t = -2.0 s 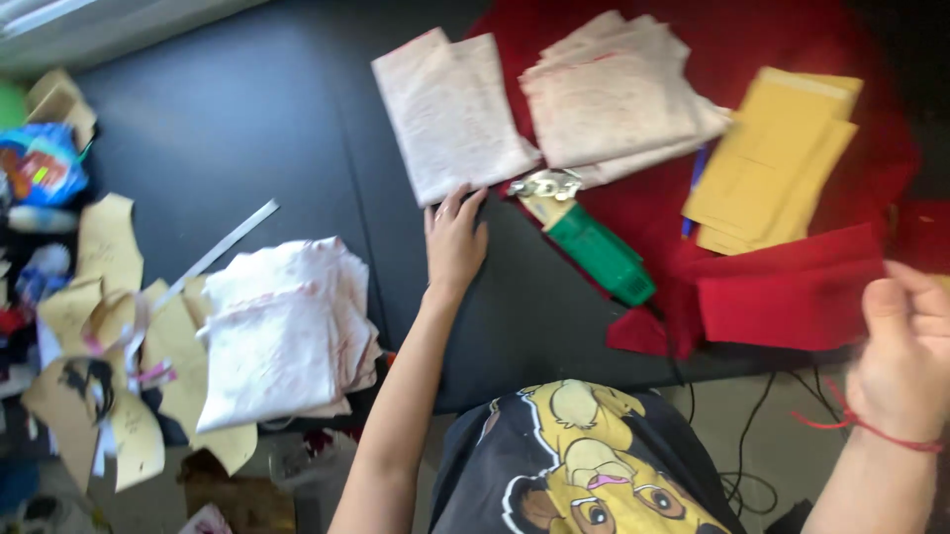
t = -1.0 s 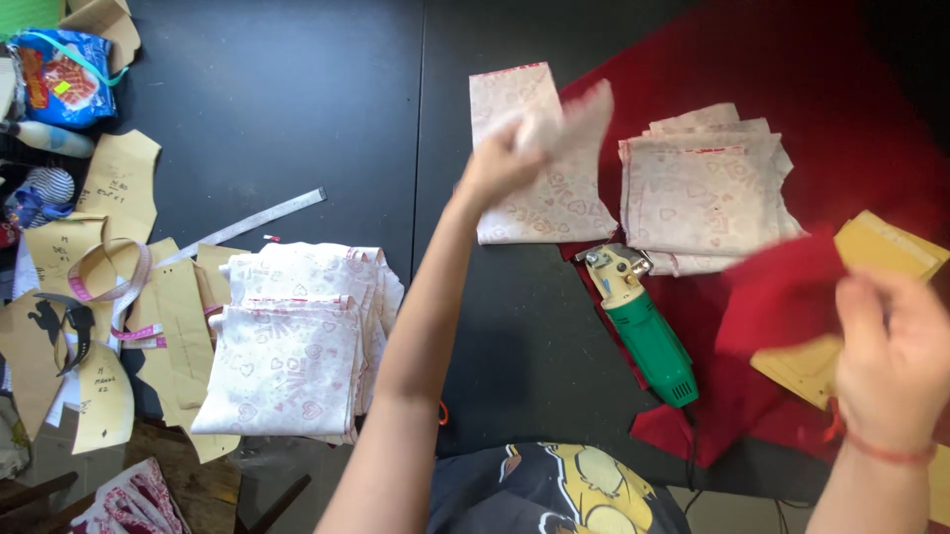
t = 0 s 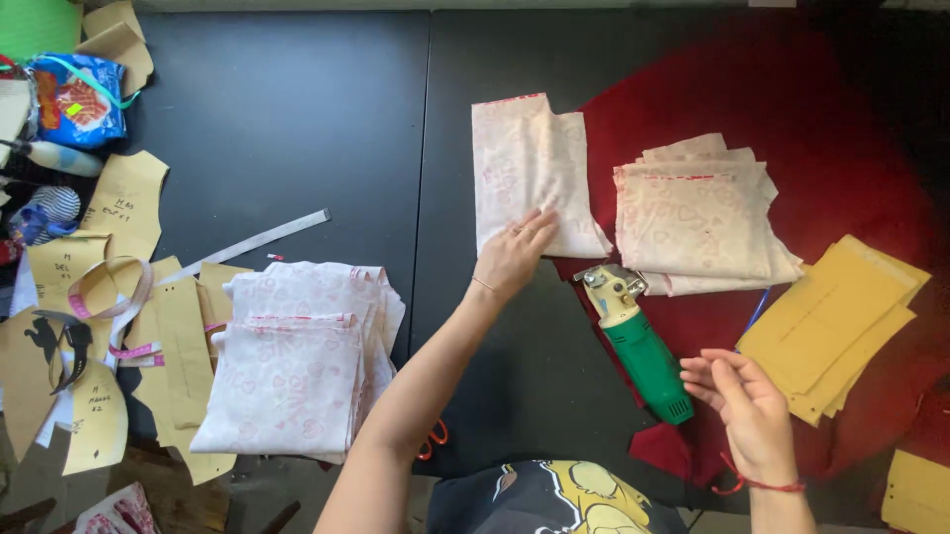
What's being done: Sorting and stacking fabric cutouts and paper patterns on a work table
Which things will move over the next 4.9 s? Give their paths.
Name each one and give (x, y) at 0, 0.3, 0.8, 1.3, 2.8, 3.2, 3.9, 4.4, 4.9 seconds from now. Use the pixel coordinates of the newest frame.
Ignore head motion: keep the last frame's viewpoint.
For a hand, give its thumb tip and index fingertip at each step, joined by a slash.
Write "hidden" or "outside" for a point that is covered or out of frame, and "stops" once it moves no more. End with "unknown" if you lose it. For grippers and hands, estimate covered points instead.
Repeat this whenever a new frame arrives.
folded white printed fabric piece: (531, 175) (535, 194) (237, 300) (296, 351) stops
folded white printed fabric piece: (692, 220) (692, 220) (692, 220) (692, 220) (692, 220) (692, 220) (709, 213) (696, 97) (648, 168)
folded white printed fabric piece: (735, 157) (735, 157) (735, 157) (735, 157) (735, 157) (735, 157) (735, 157) (735, 157) (700, 201)
red fabric cutout: hidden hidden hidden hidden (921, 484) (906, 465) (909, 467) (881, 421) (882, 417)
left hand: (531, 246)/(556, 221) (463, 207)/(479, 198) (166, 434)/(212, 414) (414, 463)/(447, 457) (599, 418)/(638, 427) (634, 419)/(667, 432) (690, 243)/(708, 229) (638, 133)/(680, 106) (720, 262)/(717, 228)
right hand: (718, 363)/(702, 353) (701, 379)/(689, 366) (644, 414)/(631, 402) (802, 455)/(841, 438) outside (861, 455)/(877, 468) (927, 480)/(944, 501) (916, 433)/(935, 454) (922, 430)/(939, 449)

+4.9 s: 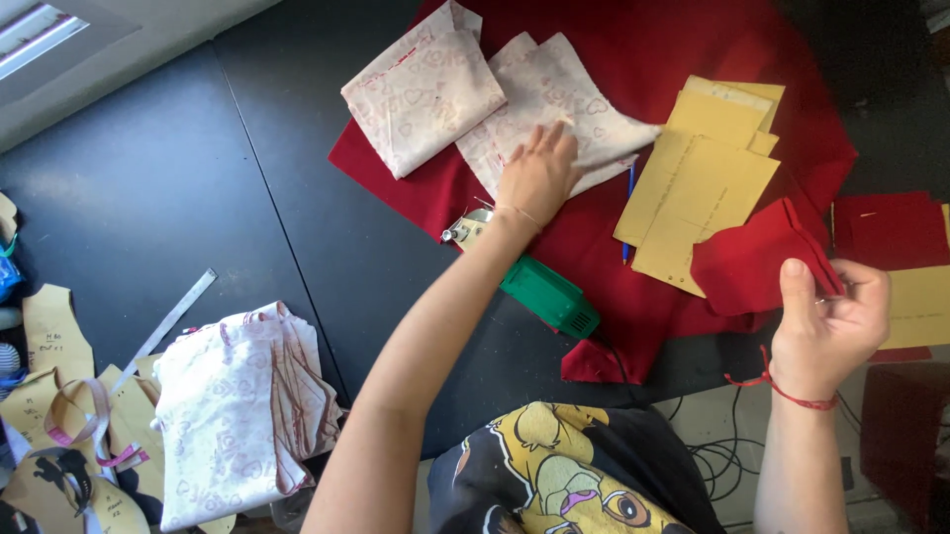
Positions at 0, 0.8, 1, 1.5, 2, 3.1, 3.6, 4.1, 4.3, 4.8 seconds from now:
folded white printed fabric piece: (552, 111) (408, 60) (408, 60) (408, 60) (408, 60) (408, 60) (400, 29) (411, 375) (431, 362) (387, 393)
folded white printed fabric piece: hidden (559, 139) (527, 126) (311, 273) (398, 353) (427, 332) (370, 288) stops
red fabric cutout: (760, 261) (743, 253) (754, 258) (703, 290) (646, 312) (589, 311) (580, 294) (587, 284) (559, 308) (367, 357)
left hand: (581, 167)/(565, 134) (537, 177)/(523, 135) (562, 169)/(552, 156) (288, 233)/(296, 216) (396, 359)/(394, 345) (403, 266)/(387, 246) (402, 105)/(419, 78) (407, 427)/(420, 380) (418, 338)/(397, 319) (453, 472)/(444, 460)
right hand: (794, 260)/(821, 271) (782, 252)/(812, 261) (798, 256)/(831, 263) (746, 280)/(785, 283) (679, 307)/(713, 309) (620, 283)/(628, 268) (611, 287)/(620, 276) (619, 275)/(636, 256) (588, 295)/(603, 278) (396, 382)/(390, 386)

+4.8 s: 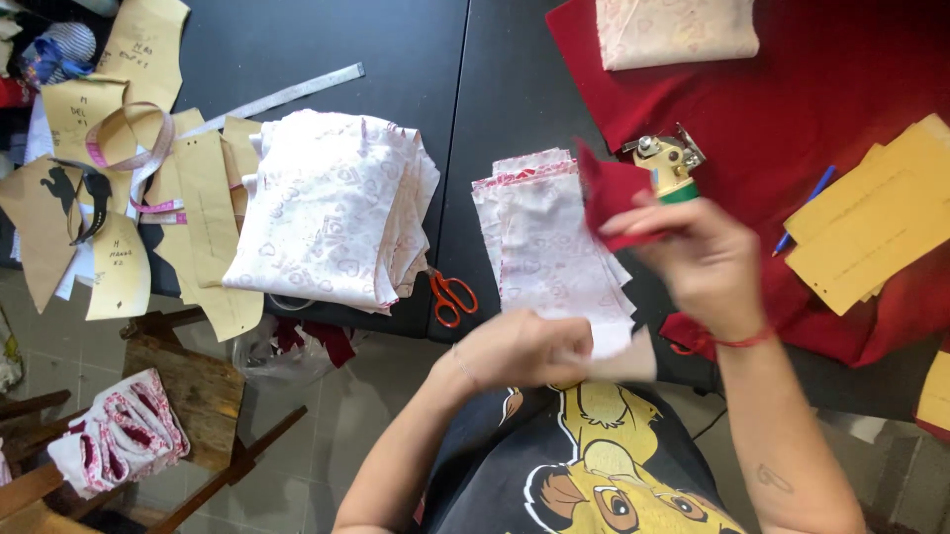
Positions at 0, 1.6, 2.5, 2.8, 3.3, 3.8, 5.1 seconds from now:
folded white printed fabric piece: (557, 260) hidden (341, 192) stops
folded white printed fabric piece: (531, 162) (531, 162) (531, 162) (553, 250) (546, 247) (559, 237) (575, 230)
red fabric cutout: outside outside outside outside outside (783, 223) hidden
yellow paper pattern card: (937, 390) outside (926, 261) stops
right hand: (626, 239)/(630, 237) (908, 403)/outside outside outside outside (816, 232)/(827, 216) outside

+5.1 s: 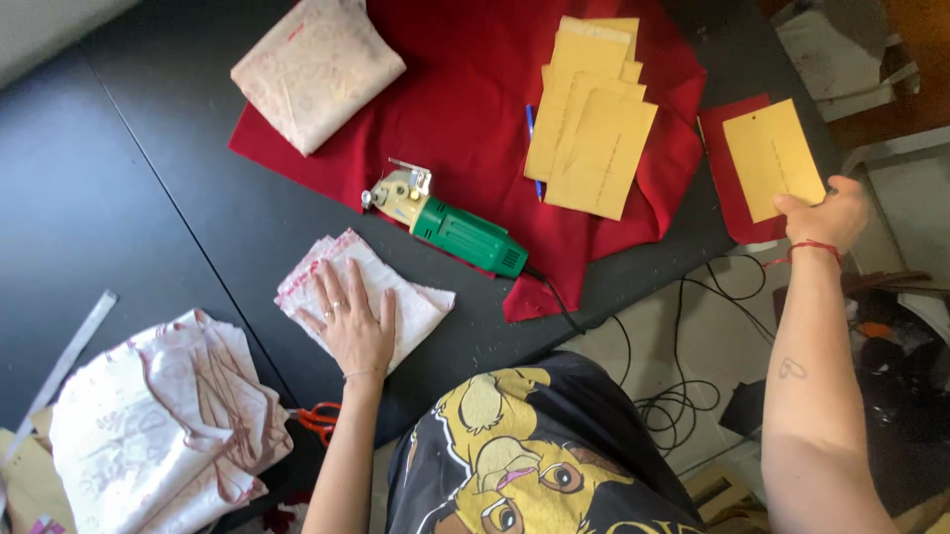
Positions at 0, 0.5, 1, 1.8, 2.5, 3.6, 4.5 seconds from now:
folded white printed fabric piece: (318, 74) (318, 74) (318, 74) (318, 74) (318, 74) (325, 68) (347, 100)
red fabric cutout: (724, 181) (724, 181) (756, 174) (751, 167) (812, 85) (506, 101) (545, 122)
yellow paper pattern card: (773, 159) (610, 139) (600, 153) stops
left hand: (387, 290)/(351, 258) (391, 287)/(354, 257) (392, 290)/(355, 260) (391, 289)/(353, 260) (391, 289)/(355, 258) (349, 92)/(322, 77) (387, 168)/(403, 157)
right hand: (777, 197)/(827, 180) (631, 181)/(646, 170) (780, 220)/(801, 214) (802, 210)/(801, 210) (898, 53)/(906, 18) (531, 71)/(535, 59) (576, 118)/(595, 99)

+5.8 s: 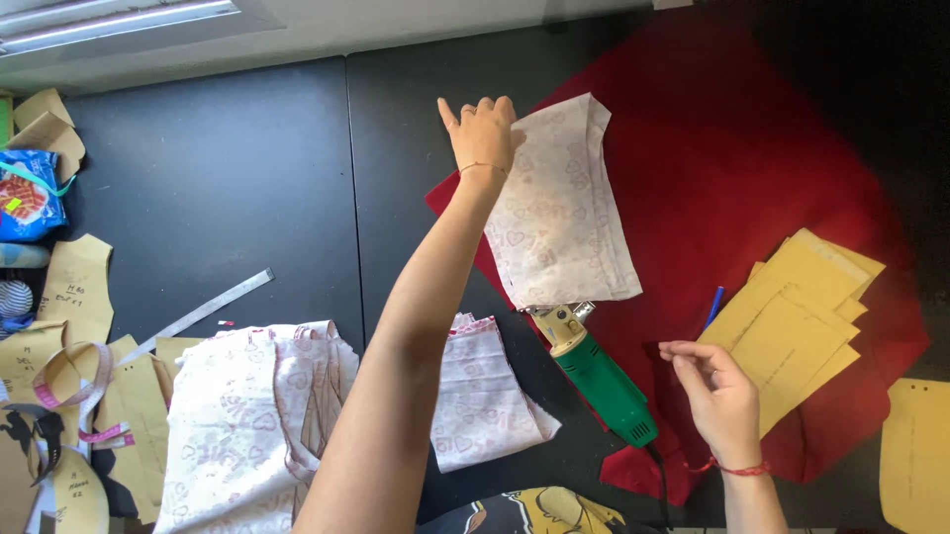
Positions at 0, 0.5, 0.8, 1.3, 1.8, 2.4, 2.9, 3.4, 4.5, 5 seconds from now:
folded white printed fabric piece: (561, 205) (583, 268) (582, 264) (467, 407) (438, 336) (242, 380) hidden hidden outside outside
folded white printed fabric piece: (487, 398) (487, 398) (487, 398) (487, 398) (335, 347) hidden hidden hidden hidden hidden
thick pile of white printed fabric: (252, 427) (252, 427) (252, 427) (252, 427) (252, 427) (263, 435) (237, 367) outside outside outside
left hand: (499, 135)/(509, 123) (569, 257)/(547, 213) (553, 280)/(539, 260) (463, 512)/(467, 491) outside/(288, 521) (272, 512)/(280, 473) outside/(138, 524) outside outside outside
right hand: (681, 357)/(673, 351) (667, 366)/(655, 360) (637, 412)/(628, 405) (505, 486)/(484, 471) (418, 390)/(420, 371) (163, 507)/(179, 436) (239, 357)/(239, 328) outside outside outside

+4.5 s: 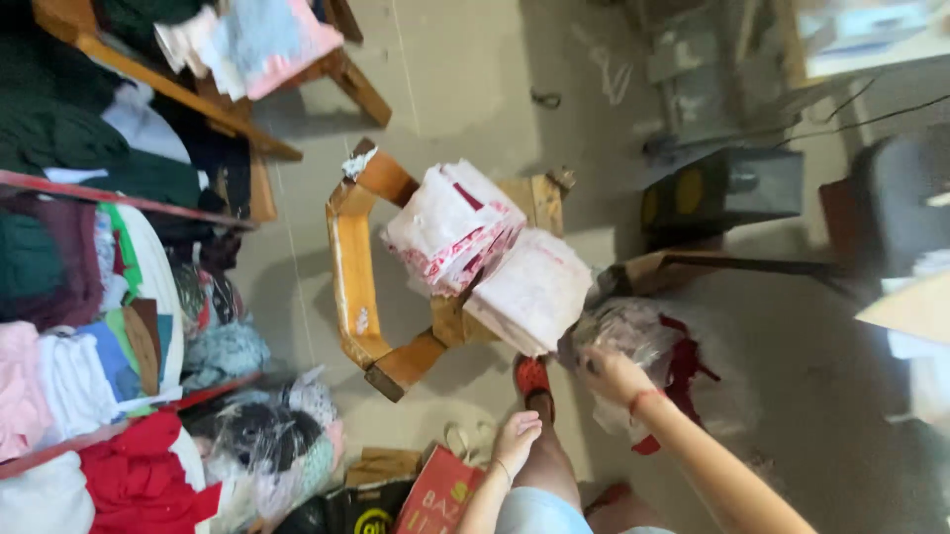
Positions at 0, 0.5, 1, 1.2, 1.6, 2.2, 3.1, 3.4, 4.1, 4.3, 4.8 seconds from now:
left hand: (537, 425)/(536, 411) (551, 342)/(543, 294) (594, 390)/(605, 365) outside/(691, 532) outside outside outside outside outside outside outside
right hand: (578, 367)/(575, 355) outside outside outside outside outside outside outside outside outside outside

